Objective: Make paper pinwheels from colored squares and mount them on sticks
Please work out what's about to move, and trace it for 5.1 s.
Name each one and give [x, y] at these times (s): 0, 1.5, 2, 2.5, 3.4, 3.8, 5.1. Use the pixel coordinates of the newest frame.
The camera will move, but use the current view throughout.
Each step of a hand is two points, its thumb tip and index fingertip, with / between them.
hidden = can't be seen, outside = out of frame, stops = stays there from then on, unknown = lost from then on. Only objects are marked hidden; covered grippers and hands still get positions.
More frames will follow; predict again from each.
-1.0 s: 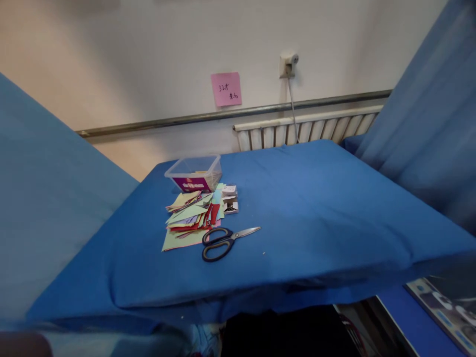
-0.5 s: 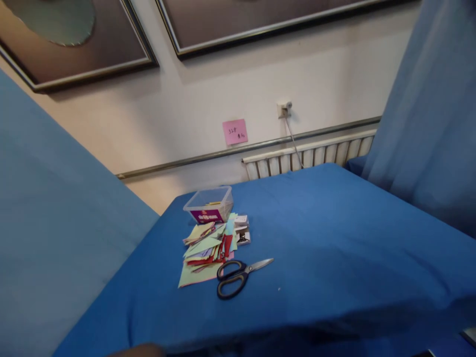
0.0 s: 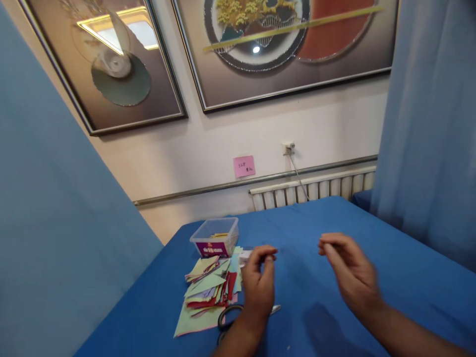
left hand: [271, 263]/[276, 258] [256, 202]/[264, 217] [259, 203]/[268, 218] [278, 210]/[281, 219] [222, 258]/[221, 252] [219, 242]/[222, 234] unknown

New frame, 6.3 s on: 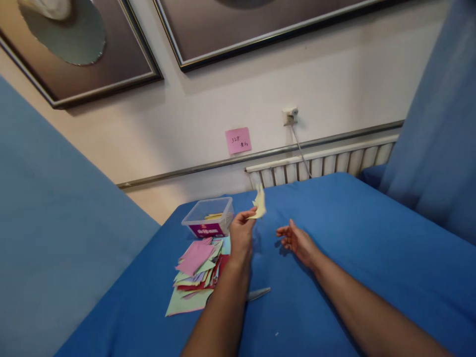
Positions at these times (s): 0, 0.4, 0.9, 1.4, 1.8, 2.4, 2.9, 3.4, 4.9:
pale yellow paper square with slit corners: [260, 203] [281, 223] [280, 219] [277, 224] [269, 224] [271, 225] [273, 224] [278, 225] [277, 226]
left hand: [255, 217]/[253, 215] [269, 229]/[272, 225] [269, 224]/[271, 223] [273, 224]/[274, 221] [269, 224]/[267, 219] [270, 225]/[269, 219] [273, 225]/[272, 220] [278, 227]/[278, 223] [282, 231]/[280, 224]
right hand: [290, 221]/[278, 233] [288, 219]/[282, 221] [286, 224]/[284, 223] [281, 228]/[281, 234] [285, 227]/[284, 222] [283, 236]/[276, 231] [280, 232]/[280, 234] [283, 231]/[284, 235] [283, 230]/[285, 235]

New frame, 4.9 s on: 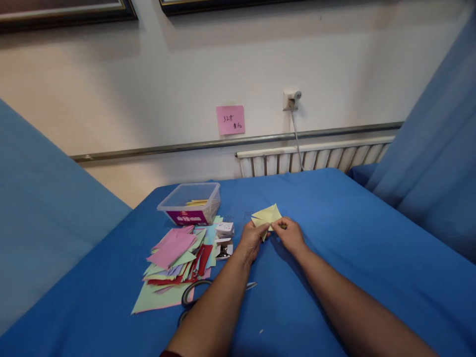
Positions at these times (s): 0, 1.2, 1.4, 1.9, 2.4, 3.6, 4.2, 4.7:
pale yellow paper square with slit corners: [267, 219] [267, 220] [267, 220] [267, 220] [273, 230] [271, 227] stops
right hand: [273, 223]/[273, 229] [272, 223]/[272, 229] [271, 223]/[272, 229] [275, 219]/[279, 215] [277, 222]/[280, 211] [273, 225]/[275, 221] stops

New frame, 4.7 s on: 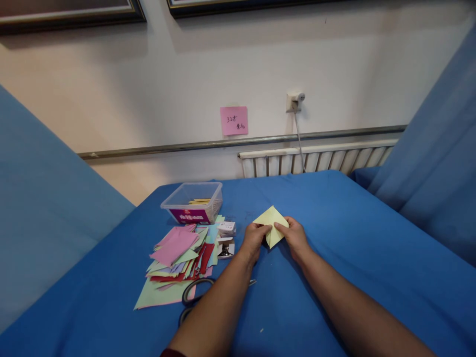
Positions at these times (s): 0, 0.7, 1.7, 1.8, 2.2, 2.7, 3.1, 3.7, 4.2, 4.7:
pale yellow paper square with slit corners: [271, 224] [271, 225] [271, 224] [271, 225] [271, 225] [269, 223] [262, 222] [266, 221] stops
left hand: [273, 229]/[274, 221] [273, 228]/[272, 222] [274, 228]/[273, 222] [273, 228]/[272, 222] [273, 227]/[271, 223] [271, 226]/[269, 222] [265, 222]/[263, 220] [270, 224]/[269, 219] stops
right hand: [275, 223]/[277, 221] [274, 224]/[276, 222] [274, 224]/[276, 222] [274, 224]/[275, 222] [274, 224]/[276, 222] [275, 224]/[276, 218] [269, 236]/[265, 226] [275, 224]/[276, 230] stops

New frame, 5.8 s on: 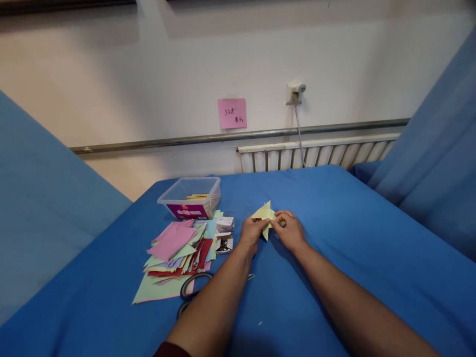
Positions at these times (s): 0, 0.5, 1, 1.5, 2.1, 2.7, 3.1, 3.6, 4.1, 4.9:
pale yellow paper square with slit corners: [266, 216] [266, 216] [269, 218] [274, 227] [275, 218] [273, 220] [263, 217] [263, 217] [268, 216] [268, 217]
left hand: [272, 220]/[270, 216] [272, 221]/[270, 216] [271, 223]/[268, 216] [273, 231]/[272, 220] [270, 218]/[265, 212] [274, 223]/[274, 218] [264, 219]/[264, 211] [264, 219]/[264, 213] [269, 222]/[269, 215] [270, 221]/[269, 215]
right hand: [273, 220]/[275, 226] [272, 220]/[274, 226] [276, 215]/[280, 207] [274, 227]/[273, 217] [277, 217]/[280, 213] [274, 219]/[277, 215] [278, 226]/[277, 204] [273, 229]/[265, 221] [272, 221]/[273, 224] [271, 224]/[271, 223]

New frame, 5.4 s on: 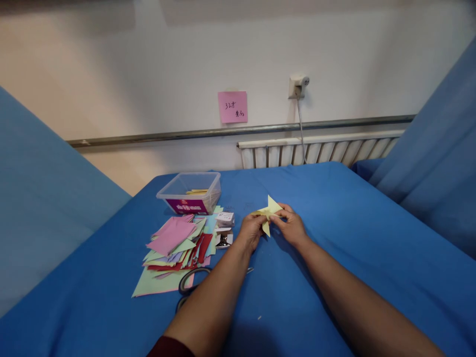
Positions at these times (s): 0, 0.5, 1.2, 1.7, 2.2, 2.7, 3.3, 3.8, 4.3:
pale yellow paper square with slit corners: [269, 213] [271, 214] [272, 214] [272, 214] [272, 215] [276, 222] [274, 228] [272, 217] [270, 216]
left hand: [272, 218]/[270, 213] [274, 219]/[271, 215] [273, 219]/[272, 215] [273, 219]/[271, 216] [273, 219]/[271, 216] [273, 225]/[272, 214] [274, 230]/[273, 214] [269, 214]/[265, 209] [271, 218]/[271, 216]
right hand: [271, 217]/[270, 219] [274, 218]/[275, 222] [276, 218]/[279, 224] [275, 218]/[278, 223] [274, 219]/[278, 223] [277, 216]/[280, 200] [273, 226]/[271, 212] [274, 212]/[280, 208] [271, 213]/[275, 209]

